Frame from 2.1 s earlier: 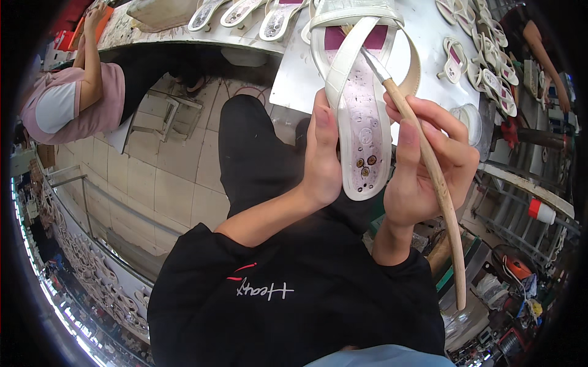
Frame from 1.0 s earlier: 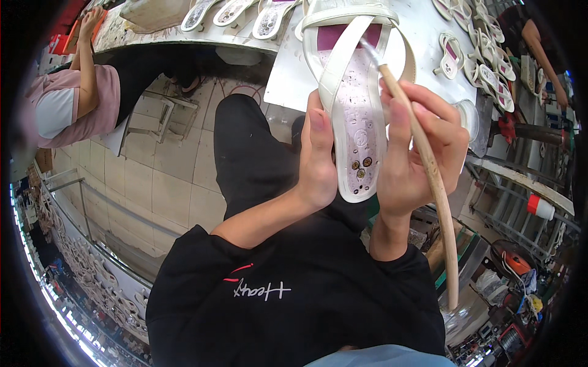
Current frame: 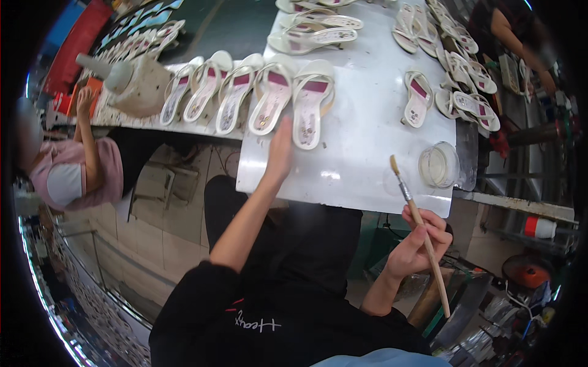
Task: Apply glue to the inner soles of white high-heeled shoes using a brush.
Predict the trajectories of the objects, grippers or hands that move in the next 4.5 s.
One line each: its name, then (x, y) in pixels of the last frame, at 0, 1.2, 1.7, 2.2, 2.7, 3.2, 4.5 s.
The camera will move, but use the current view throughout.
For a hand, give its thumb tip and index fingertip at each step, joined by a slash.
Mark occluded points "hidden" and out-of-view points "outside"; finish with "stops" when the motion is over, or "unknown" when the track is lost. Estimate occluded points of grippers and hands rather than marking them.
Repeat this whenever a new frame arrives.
wooden-handled glue brush: (424, 235) (477, 198) (470, 199) (453, 219) (458, 225) (336, 316) (313, 306)
white high-heeled sandal: (416, 98) (372, 143) (375, 145) (370, 141) (312, 154) (244, 166) (216, 176)
left hand: (285, 122)/(295, 119) (357, 128)/(372, 143) (364, 139)/(384, 157) (345, 150)/(380, 164) (258, 174)/(344, 171) (199, 221)/(289, 165) (181, 233)/(247, 153)
right hand: (428, 226)/(432, 226) (469, 175)/(468, 179) (459, 178)/(458, 184) (450, 196)/(449, 199) (458, 202)/(456, 205) (327, 323)/(358, 313) (298, 292)/(316, 297)

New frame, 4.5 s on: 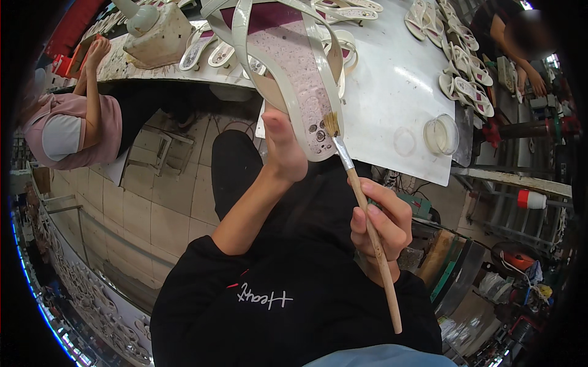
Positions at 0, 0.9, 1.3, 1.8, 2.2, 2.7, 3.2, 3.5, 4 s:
wooden-handled glue brush: (369, 220) (372, 232) (407, 210) (422, 191) (434, 192) (400, 177) (410, 181) (384, 180) (435, 203)
white high-heeled sandal: (292, 73) (286, 73) (306, 83) (315, 92) (332, 110) (346, 122) (341, 124) (342, 116) (337, 107)
left hand: (244, 121)/(306, 73) (246, 115)/(288, 72) (274, 129)/(305, 72) (293, 141)/(320, 89) (290, 131)/(338, 104) (330, 174)/(362, 124) (330, 183)/(355, 125) (333, 184)/(359, 129) (302, 123)/(348, 120)
right hand: (351, 209)/(375, 206) (346, 195)/(368, 197) (374, 175)/(382, 188) (393, 156)/(396, 178) (417, 159)/(422, 173) (376, 149)/(397, 150) (384, 143)/(399, 150) (362, 148)/(381, 151) (442, 200)/(456, 195)

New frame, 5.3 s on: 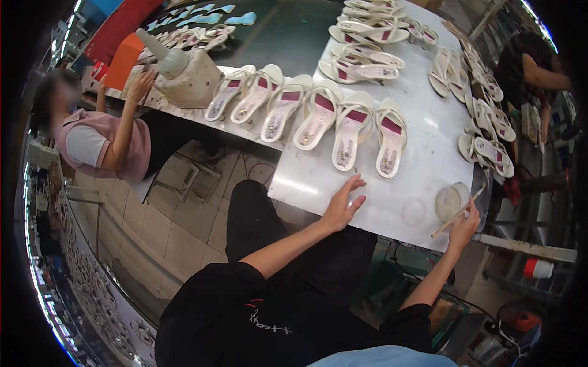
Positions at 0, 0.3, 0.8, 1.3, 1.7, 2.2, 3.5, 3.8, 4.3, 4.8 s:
white high-heeled sandal: (229, 93) (229, 93) (229, 93) (229, 93) (229, 93) (229, 91) (238, 58) (239, 41) (239, 39) (235, 34)
white high-heeled sandal: (256, 94) (256, 94) (256, 94) (256, 94) (256, 94) (258, 96) (259, 72) (263, 48) (262, 41) (254, 39)
left hand: (364, 197)/(358, 174) (360, 207)/(356, 184) (344, 215)/(343, 197) (239, 141)/(228, 138) (256, 127)/(233, 115) (257, 122)/(246, 111) (247, 62)/(248, 61) (252, 37)/(252, 37) (253, 34)/(247, 35) (254, 56)/(235, 42)
right hand: (466, 215)/(473, 199) (468, 216)/(475, 204) (452, 207)/(454, 205) (372, 197)/(369, 205) (375, 192)/(373, 203) (358, 192)/(361, 203) (354, 189)/(359, 203) (355, 196)/(359, 206) stops

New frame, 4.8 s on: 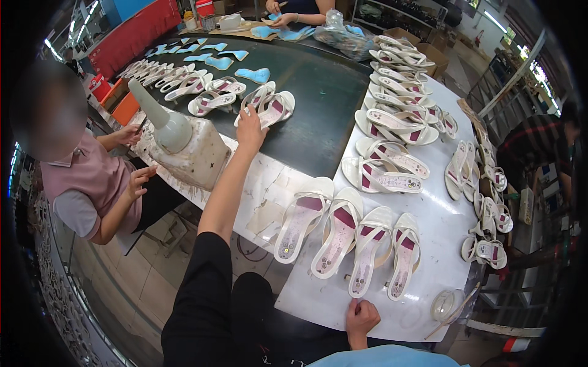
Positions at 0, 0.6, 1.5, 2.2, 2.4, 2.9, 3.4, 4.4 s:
white high-heeled sandal: (274, 110) (288, 112) (285, 111) (281, 115) stops
white high-heeled sandal: (303, 219) (303, 219) (303, 219) (303, 219) (303, 219) (303, 219) (307, 213) (301, 122)
white high-heeled sandal: (337, 232) (337, 232) (337, 232) (337, 232) (337, 232) (337, 232) (337, 232) (327, 134)
left hand: (269, 129)/(251, 107) (281, 127)/(266, 109) (279, 127)/(267, 117) (248, 121)/(240, 125) (284, 178)/(277, 178) (301, 247)/(280, 226) (318, 230)/(298, 217) (315, 118)/(312, 116)

